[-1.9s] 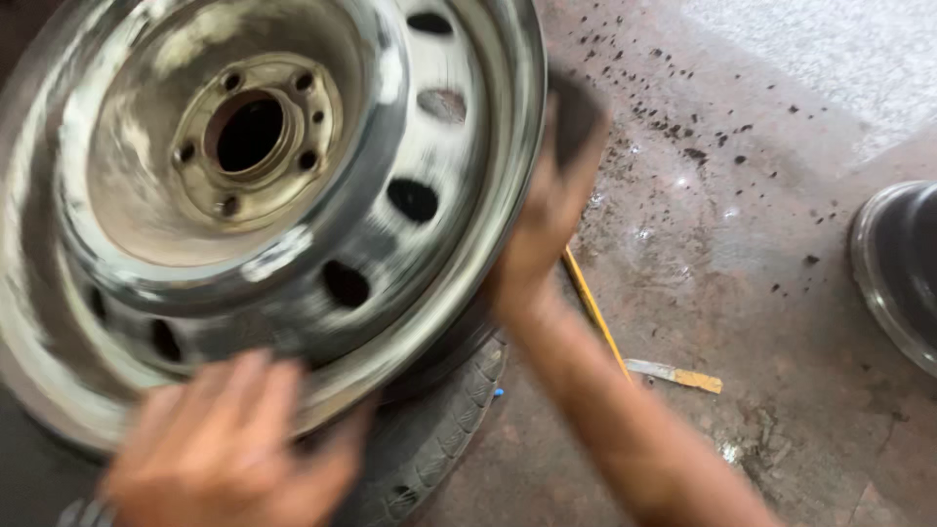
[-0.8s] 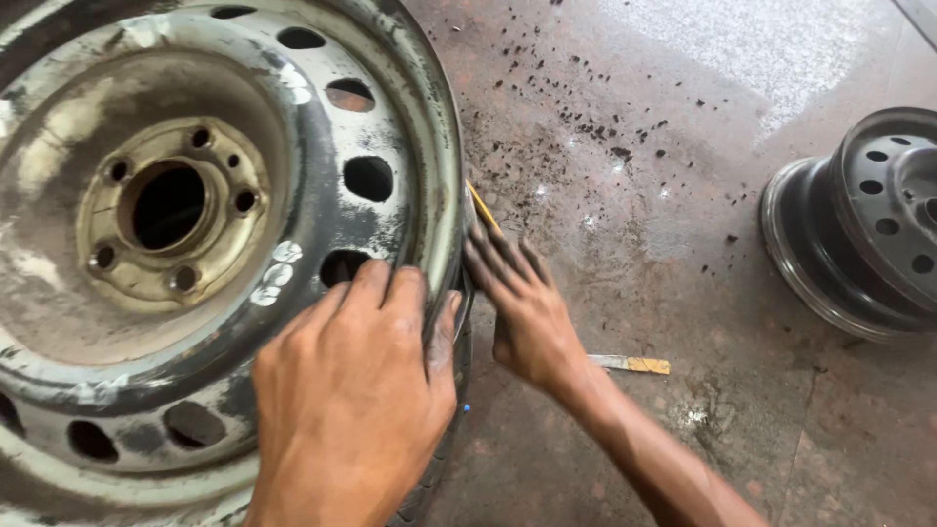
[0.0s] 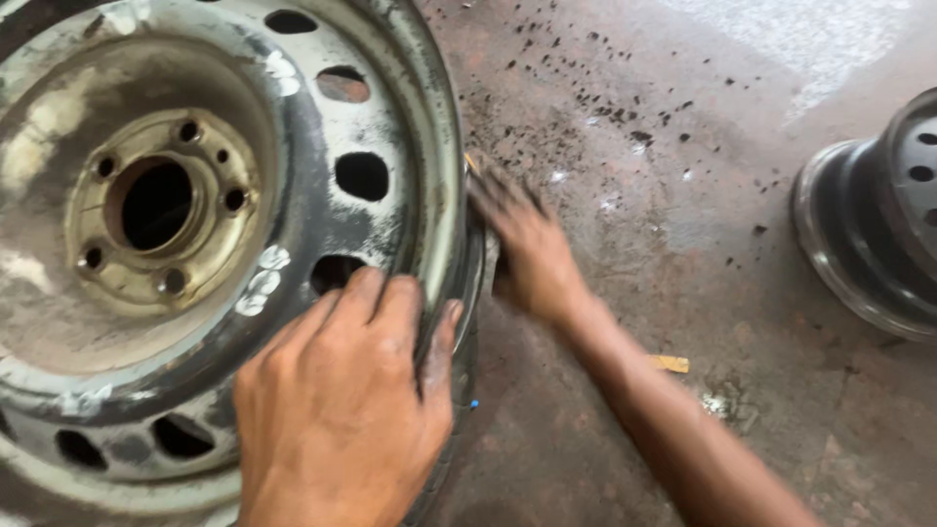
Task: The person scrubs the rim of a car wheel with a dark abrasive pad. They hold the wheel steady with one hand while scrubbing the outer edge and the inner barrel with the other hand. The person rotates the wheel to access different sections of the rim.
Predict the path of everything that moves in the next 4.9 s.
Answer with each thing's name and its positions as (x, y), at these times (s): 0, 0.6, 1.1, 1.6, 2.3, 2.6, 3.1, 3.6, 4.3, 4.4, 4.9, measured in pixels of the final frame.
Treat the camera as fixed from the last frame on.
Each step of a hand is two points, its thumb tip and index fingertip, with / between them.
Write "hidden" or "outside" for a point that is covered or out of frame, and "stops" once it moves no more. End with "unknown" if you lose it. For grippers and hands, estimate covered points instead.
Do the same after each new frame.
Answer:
worn pale green steel wheel rim: (173, 220) (163, 236) (171, 226) (179, 217) (236, 233) (328, 231) (226, 197) (179, 197) (194, 185) (202, 193) (192, 212)
dark abrasive pad: (490, 202) (486, 238) (480, 151) (476, 149) (516, 153) (666, 288) (684, 308) stops
flat metal blade with yellow end: (662, 362) (662, 362) (662, 362) (662, 362) (662, 362) (662, 362) (640, 307) (473, 100) (491, 101) (483, 111) (498, 203)
left hand: (445, 307)/(401, 313) (439, 312)/(402, 311) (441, 323)/(400, 321) (439, 329)/(396, 323) (418, 339)/(373, 337) (386, 336)/(343, 352) (454, 312)/(393, 246) (450, 296)/(400, 230) (451, 299)/(403, 236) (446, 301)/(402, 235) (434, 293)/(390, 224)
right hand: (500, 271)/(469, 188) (517, 268)/(466, 196) (499, 203)/(445, 149) (477, 194)/(440, 147) (535, 185)/(501, 164) (622, 335)/(615, 296) (628, 334)/(617, 313) (465, 125)/(451, 109) (471, 146)/(463, 142) (470, 156)/(463, 151) (483, 223)/(479, 212)

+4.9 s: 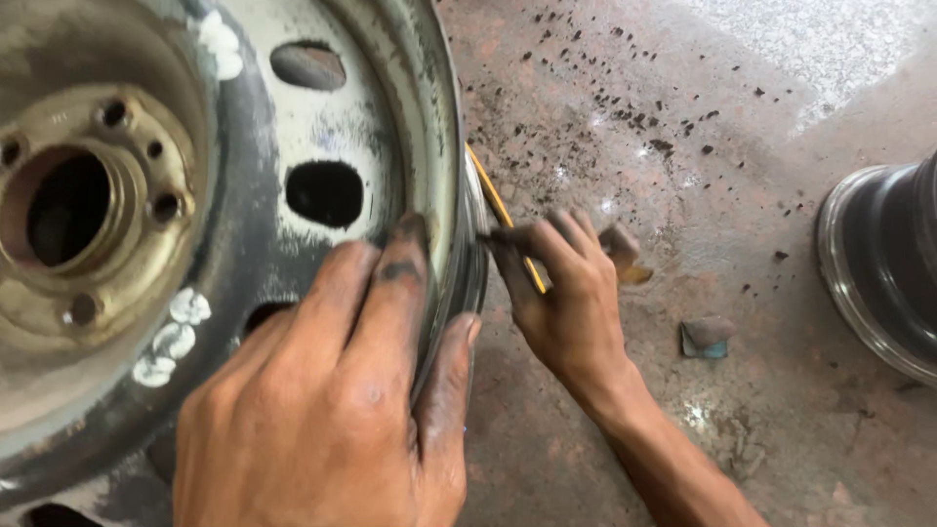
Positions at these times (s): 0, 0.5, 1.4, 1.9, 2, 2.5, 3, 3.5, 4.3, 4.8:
worn pale green steel wheel rim: (146, 220) (90, 240) (71, 249) (72, 265) (69, 257) (72, 265) (83, 277) (93, 272) (86, 274) (100, 295)
flat metal blade with yellow end: (568, 256) (525, 293) (533, 274) (527, 330) (517, 264) (508, 402) (504, 488) (523, 331) (519, 328) outside
left hand: (451, 339)/(402, 247) (470, 328)/(424, 254) (473, 339)/(428, 273) (468, 335)/(422, 266) (468, 337)/(426, 274) (467, 327)/(423, 259) (472, 320)/(425, 248) (468, 318)/(421, 247) (470, 333)/(423, 265) (477, 324)/(430, 255)
right hand: (500, 242)/(497, 229) (497, 233)/(503, 227) (503, 232)/(505, 219) (496, 234)/(502, 222) (497, 227)/(503, 214) (489, 263)/(494, 239) (496, 263)/(504, 249) (491, 255)/(489, 244) (486, 260)/(491, 237) (486, 331)/(500, 282)

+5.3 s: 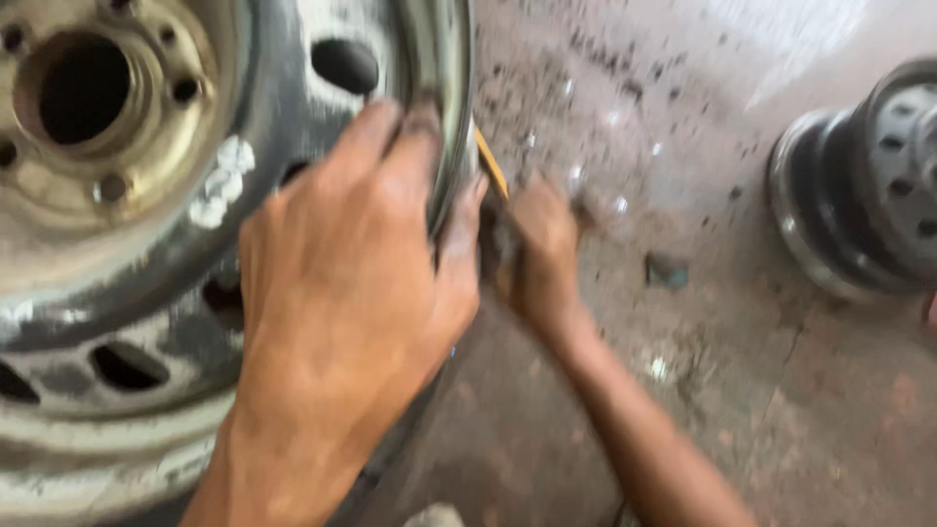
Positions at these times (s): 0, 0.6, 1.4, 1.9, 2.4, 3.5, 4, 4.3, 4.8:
worn pale green steel wheel rim: (139, 146) (146, 130) (124, 109) (94, 119) (244, 106) (124, 67) (118, 65) (123, 66) (132, 70)
dark abrasive pad: (666, 271) (666, 271) (666, 271) (666, 271) (694, 278) (491, 25) (478, 9) outside outside
flat metal blade with yellow end: (534, 212) (514, 228) (562, 124) (569, 247) (531, 324) stops
left hand: (474, 201)/(428, 153) (467, 195)/(426, 164) (470, 214)/(433, 158) (443, 209)/(395, 157) (442, 218)/(392, 158) (464, 203)/(418, 131) (462, 205)/(421, 141) (467, 207)/(422, 148) (457, 218)/(414, 151)
right hand: (492, 227)/(486, 201) (476, 215)/(477, 203) (487, 162)/(479, 135) (530, 227)/(530, 215) (666, 306)/(662, 265) (458, 126)/(466, 95) (451, 108)/(451, 80) (436, 83)/(431, 45) (452, 117)/(454, 103)

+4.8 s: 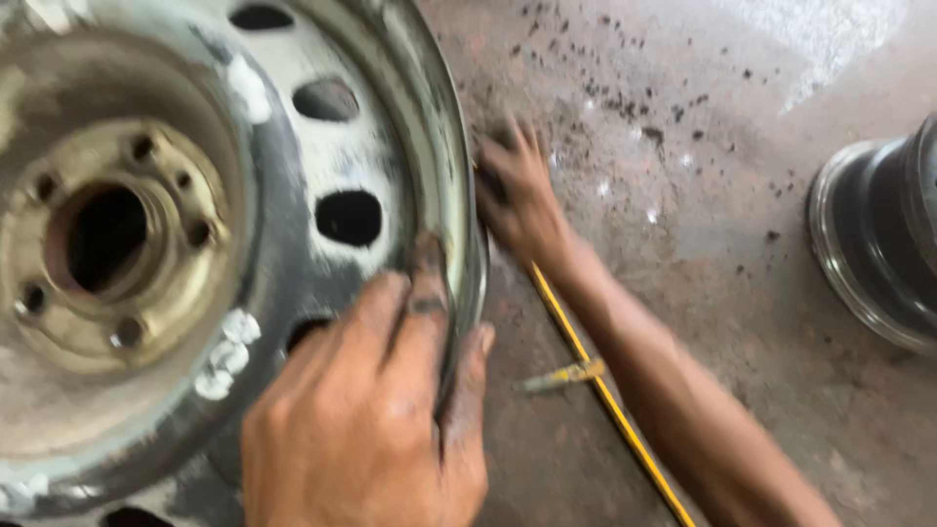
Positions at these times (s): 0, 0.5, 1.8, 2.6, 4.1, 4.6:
worn pale green steel wheel rim: (161, 249) (167, 228) (108, 294) (102, 280) (217, 230) (166, 306)
dark abrasive pad: (492, 173) (505, 217) (545, 120) (484, 220) (618, 221) (573, 380)
left hand: (476, 343)/(431, 273) (472, 338)/(429, 255) (425, 404)/(393, 329) (396, 408)/(341, 437) (422, 418)/(396, 378) (437, 400)/(402, 387)
right hand: (471, 192)/(472, 177) (473, 214)/(479, 206) (539, 89)/(540, 77) (455, 129)/(505, 76) (539, 196)/(542, 198) (520, 246)/(528, 225)

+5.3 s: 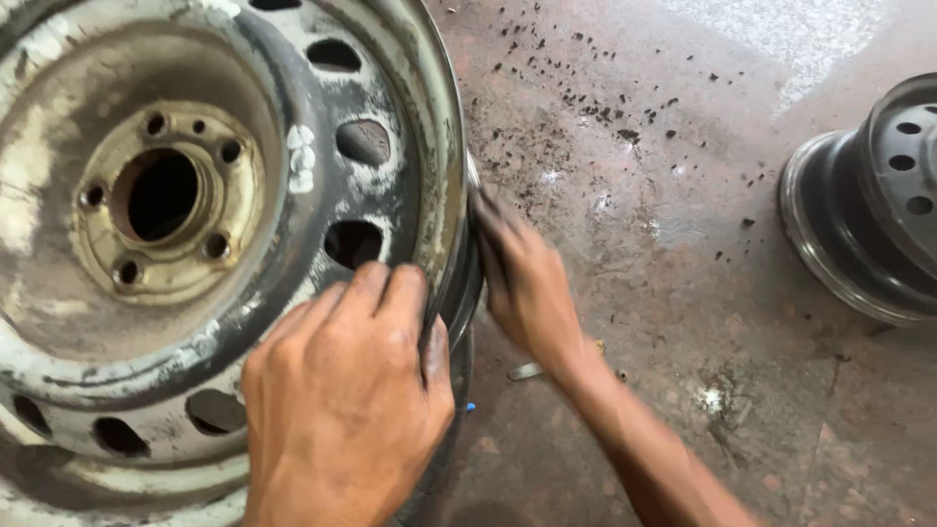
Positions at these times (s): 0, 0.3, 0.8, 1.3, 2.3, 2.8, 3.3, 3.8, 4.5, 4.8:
worn pale green steel wheel rim: (183, 212) (190, 204) (190, 209) (178, 247) (178, 213) (172, 211) (191, 224) (176, 260) (171, 257) (178, 257)
dark abrasive pad: (489, 242) (488, 215) (487, 262) (519, 224) (510, 235) (503, 148) (502, 284) (500, 218) (492, 301) (509, 249)
right hand: (485, 222)/(473, 181) (481, 206)/(470, 171) (479, 286)/(478, 245) (509, 228)/(515, 206) (477, 205)/(477, 199) (473, 168)/(474, 161) (471, 252)/(488, 230) (471, 236)/(476, 227) (463, 276)/(493, 256) (474, 227)/(486, 224)

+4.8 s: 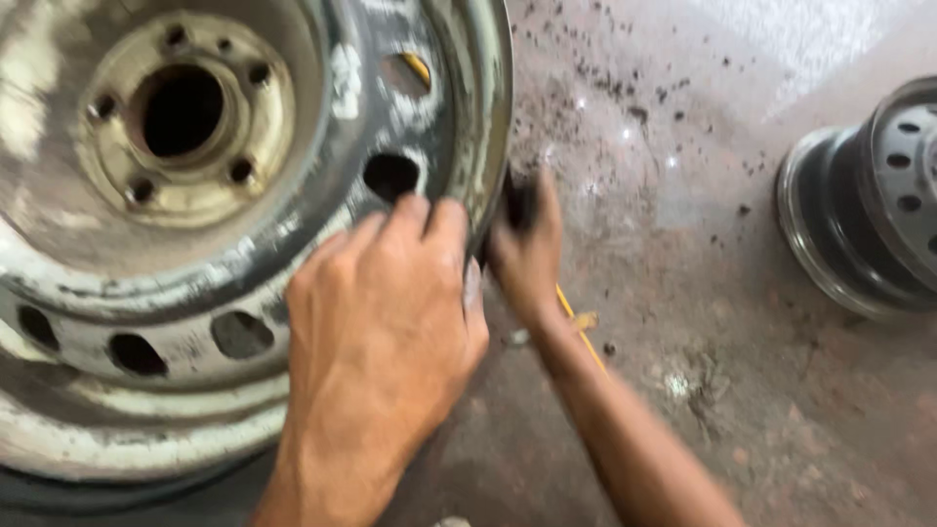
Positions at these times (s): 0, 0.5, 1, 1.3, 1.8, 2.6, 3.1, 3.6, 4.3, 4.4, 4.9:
worn pale green steel wheel rim: (198, 154) (179, 120) (191, 121) (178, 99) (220, 168) (154, 133) (183, 118) (231, 89) (222, 101) (208, 103) (175, 116)
dark abrasive pad: (521, 201) (522, 118) (525, 128) (559, 236) (560, 211) (519, 179) (507, 208) (505, 63) (501, 51) (504, 95) (512, 136)
left hand: (465, 255)/(445, 236) (466, 273)/(440, 248) (471, 265)/(445, 240) (433, 281)/(402, 246) (242, 464)/(221, 431) (448, 250)/(414, 245) (432, 267)/(411, 247) (438, 292)/(410, 252) (438, 303)/(415, 251) (433, 301)/(414, 253) (439, 268)/(418, 244)
right hand: (488, 175)/(500, 173) (477, 131)/(491, 119) (482, 144)/(494, 125) (542, 219)/(556, 218) (518, 218)/(548, 168) (485, 171)/(492, 176) (478, 175)/(481, 172) (487, 84)/(480, 68) (476, 73)/(469, 43) (476, 113)/(475, 98) (476, 130)/(480, 126)

